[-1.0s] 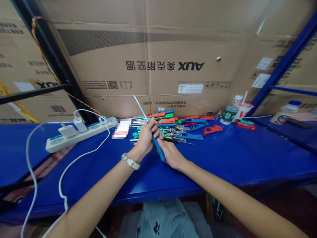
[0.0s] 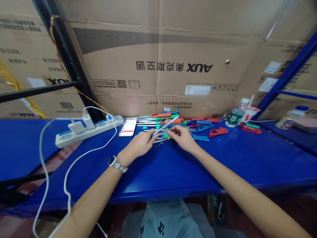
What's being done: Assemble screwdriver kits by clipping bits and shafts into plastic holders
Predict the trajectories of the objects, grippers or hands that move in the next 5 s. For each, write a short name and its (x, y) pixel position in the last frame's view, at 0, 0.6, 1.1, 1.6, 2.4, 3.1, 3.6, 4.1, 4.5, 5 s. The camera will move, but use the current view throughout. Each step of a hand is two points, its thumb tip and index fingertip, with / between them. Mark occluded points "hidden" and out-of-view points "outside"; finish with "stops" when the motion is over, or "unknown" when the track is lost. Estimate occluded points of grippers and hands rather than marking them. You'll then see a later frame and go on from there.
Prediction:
blue long-neck lighter with metal shaft: (154, 134) (158, 139) (161, 139) (160, 140) (166, 135) (167, 136) (167, 137) (172, 136) (165, 139) (164, 153)
small green plastic collar: (167, 132) (181, 127) (163, 138) (162, 139) (173, 131) (173, 132) (173, 133) (179, 131) (161, 135) (164, 153)
left hand: (158, 135)/(155, 138) (160, 141)/(157, 145) (161, 147)/(163, 133) (164, 148)/(168, 132) (160, 142)/(157, 139) (160, 142)/(158, 140) (161, 144)/(159, 142) (167, 145)/(172, 138) (150, 136)/(154, 142) (162, 141)/(159, 148)
right hand: (166, 132)/(169, 133) (180, 124)/(182, 127) (161, 139)/(166, 135) (158, 142)/(164, 141) (174, 125)/(176, 129) (175, 123)/(179, 139) (174, 125)/(178, 142) (163, 139)/(164, 138) (163, 147)/(165, 140) (164, 145)/(163, 141)

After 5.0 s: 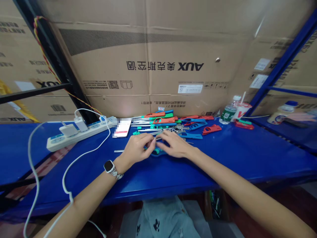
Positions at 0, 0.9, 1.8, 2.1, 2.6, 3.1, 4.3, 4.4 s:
blue long-neck lighter with metal shaft: (157, 151) (153, 152) (145, 154) (149, 153) (144, 153) stops
small green plastic collar: (157, 151) hidden (133, 159) hidden hidden hidden (126, 155) (126, 155)
black and yellow screwdriver: hidden (160, 123) (162, 130) (173, 125) (173, 126) (172, 126) (166, 127) (165, 128)
left hand: (154, 140)/(152, 147) (154, 155)/(157, 152) (147, 147)/(149, 147) (158, 155)/(157, 149) (161, 147)/(158, 144) (158, 145)/(157, 147) (161, 151)/(160, 146) (161, 151)/(160, 146)
right hand: (157, 144)/(156, 140) (155, 121)/(160, 119) (152, 131)/(158, 131) (165, 121)/(168, 125) (165, 121)/(169, 126) (164, 121)/(167, 129) (156, 128)/(164, 130) (155, 128)/(163, 130)

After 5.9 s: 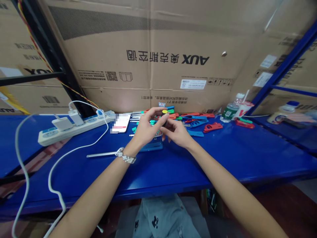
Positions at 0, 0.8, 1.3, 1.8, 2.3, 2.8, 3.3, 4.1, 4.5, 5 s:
left hand: (168, 115)/(168, 111) (171, 113)/(167, 112) (172, 113)/(165, 113) (174, 115)/(167, 113) (173, 114)/(165, 113) (173, 116)/(164, 113) (159, 116)/(161, 116) (157, 147)/(159, 143) stops

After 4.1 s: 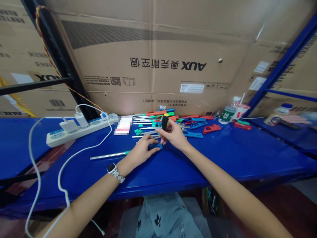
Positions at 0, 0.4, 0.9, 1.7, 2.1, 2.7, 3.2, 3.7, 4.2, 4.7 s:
blue long-neck lighter with metal shaft: (150, 148) (149, 148) (149, 148) (149, 149) (149, 149) (149, 148) (149, 148) (150, 148) (145, 149) (141, 148)
black and yellow screwdriver: (164, 124) (164, 125) (167, 126) (162, 123) (163, 125) (164, 124) (162, 124) (172, 127) (176, 147) (180, 149)
left hand: (159, 148)/(160, 144) (160, 148)/(161, 145) (160, 148)/(161, 144) (160, 149)/(161, 145) (160, 148)/(161, 145) (160, 148)/(160, 144) (159, 148)/(160, 145) (161, 149)/(160, 141) (141, 153)/(142, 147) (134, 154)/(132, 153)
right hand: (155, 130)/(162, 128) (156, 132)/(163, 130) (157, 132)/(165, 131) (157, 130)/(159, 130) (154, 131)/(161, 129) (156, 129)/(160, 127) (156, 128)/(159, 129) (164, 129)/(172, 134) (168, 147)/(175, 145) (154, 153)/(154, 147)

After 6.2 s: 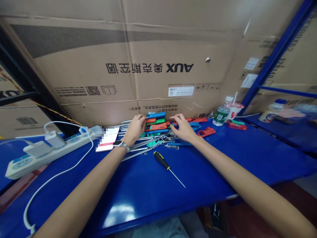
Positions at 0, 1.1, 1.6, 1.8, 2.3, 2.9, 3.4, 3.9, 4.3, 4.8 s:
black and yellow screwdriver: (166, 165) (166, 165) (166, 165) (162, 167) (170, 158) (181, 146) (170, 150) (170, 150) (170, 147) (174, 149)
blue plastic handle half-shell: hidden (171, 140) (147, 161) (145, 171) stops
left hand: (145, 121)/(149, 120) (164, 134)/(164, 135) (143, 172)/(144, 161) (139, 178)/(141, 168) (147, 153)/(147, 152) (143, 145)/(146, 147) (143, 149)/(143, 150) (141, 142)/(140, 143) (144, 136)/(144, 137) (141, 136)/(143, 134)
right hand: (171, 125)/(169, 120) (182, 141)/(176, 135) (153, 156)/(151, 156) (161, 161)/(159, 157) (170, 157)/(172, 156) (179, 144)/(181, 141) (165, 148)/(168, 148) (166, 145)/(167, 145) (165, 143)/(166, 140) (163, 135)/(162, 134)

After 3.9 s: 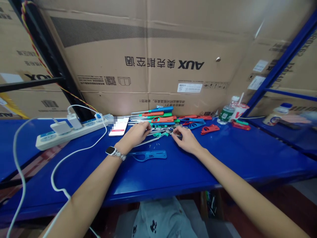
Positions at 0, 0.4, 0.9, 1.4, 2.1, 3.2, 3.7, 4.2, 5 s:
black and yellow screwdriver: (179, 135) (178, 133) (182, 135) (186, 137) stops
lighter inner mechanism with thin tube: hidden hidden (162, 125) (161, 128) (156, 124) (158, 128) (150, 142) (152, 146) (153, 147)
left hand: (149, 130)/(149, 131) (153, 125)/(154, 125) (150, 125)/(153, 123) (152, 124)/(153, 122) (151, 125)/(152, 126) (147, 124)/(149, 127) (140, 141)/(137, 150) (138, 146)/(135, 153) (147, 161)/(145, 162)
right hand: (172, 135)/(173, 135) (171, 134)/(172, 131) (170, 126)/(169, 125) (167, 131)/(164, 129) (159, 123)/(163, 129) (163, 133)/(162, 132) (151, 146)/(158, 150) (151, 151)/(159, 152) (149, 149)/(156, 153)

